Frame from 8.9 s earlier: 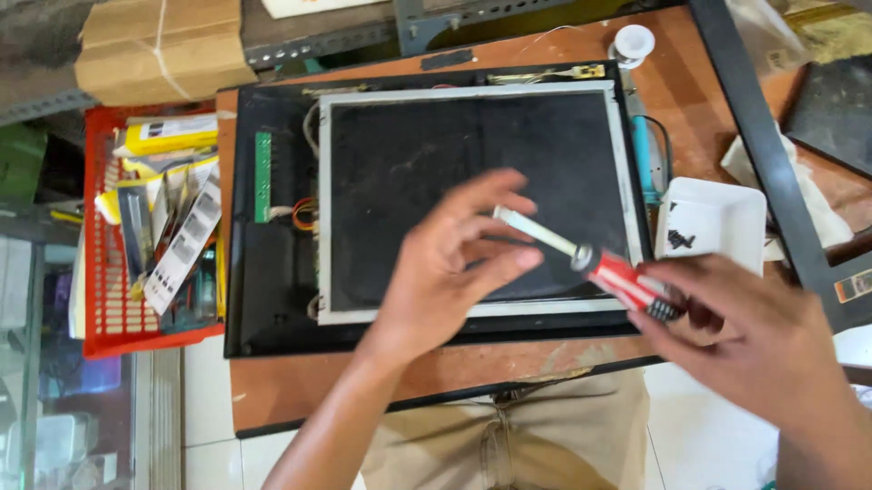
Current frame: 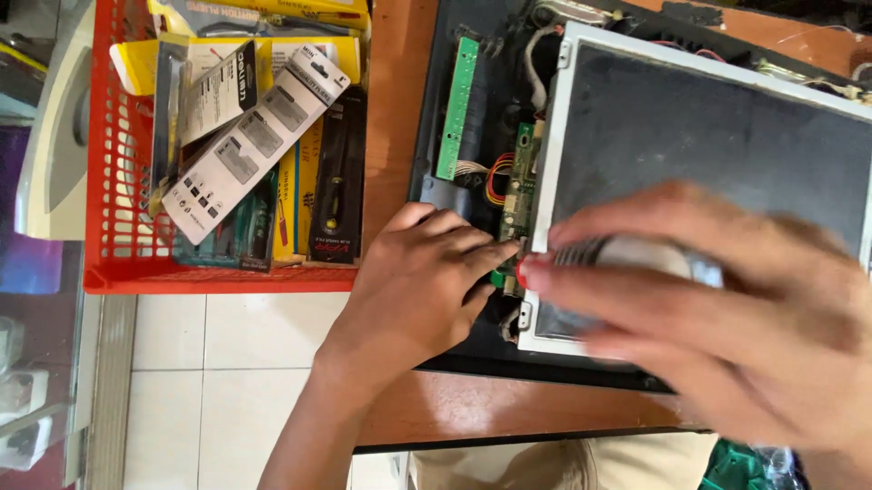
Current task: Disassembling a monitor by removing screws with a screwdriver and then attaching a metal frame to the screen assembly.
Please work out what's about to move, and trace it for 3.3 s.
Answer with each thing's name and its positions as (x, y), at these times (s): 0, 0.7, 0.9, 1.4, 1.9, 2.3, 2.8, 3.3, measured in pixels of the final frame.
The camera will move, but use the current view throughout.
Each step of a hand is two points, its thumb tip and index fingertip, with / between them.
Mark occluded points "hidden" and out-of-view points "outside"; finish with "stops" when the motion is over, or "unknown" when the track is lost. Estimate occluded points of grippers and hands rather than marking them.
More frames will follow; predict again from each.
screwdriver with stars-and-stripes handle: hidden (571, 279) (574, 269) (573, 285) (593, 269) (585, 283) (584, 299) (587, 286)

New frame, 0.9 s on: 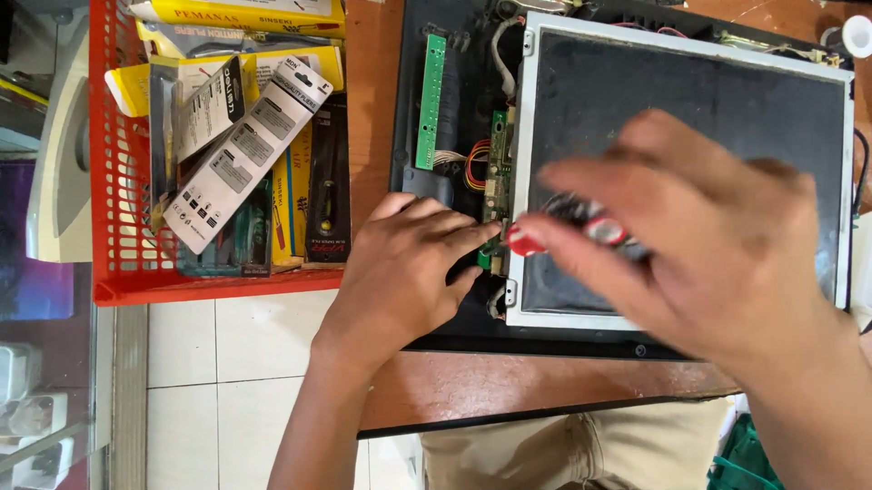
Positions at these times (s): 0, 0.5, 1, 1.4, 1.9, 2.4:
screwdriver with stars-and-stripes handle: (534, 235) (532, 249) (553, 234) (543, 246) (543, 261) (542, 247)
right hand: (526, 247)/(547, 181) (544, 267)/(519, 216) (546, 269)/(587, 191) (541, 265)/(543, 200) (534, 287)/(550, 224) (547, 278)/(553, 210)

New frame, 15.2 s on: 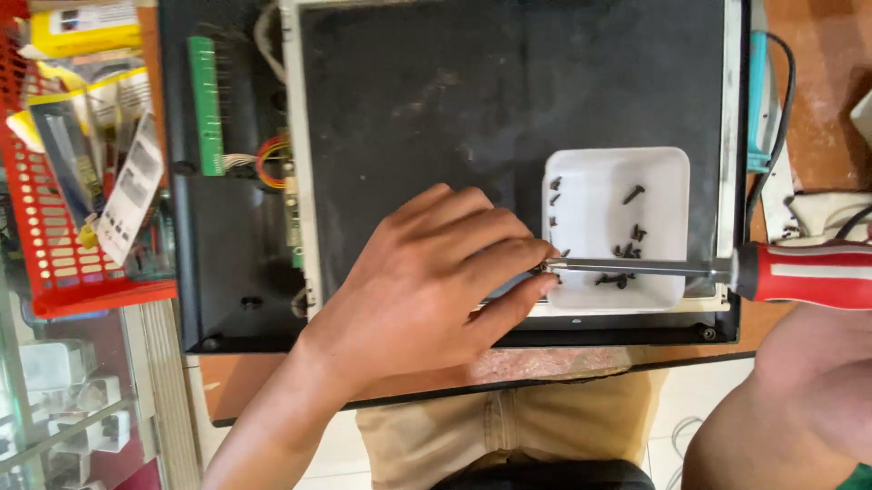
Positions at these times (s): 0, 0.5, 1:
small black screw: (544, 265) (428, 323) hidden
left hand: (553, 275)/(538, 259) (427, 319)/(416, 321) (356, 308)/(354, 328)

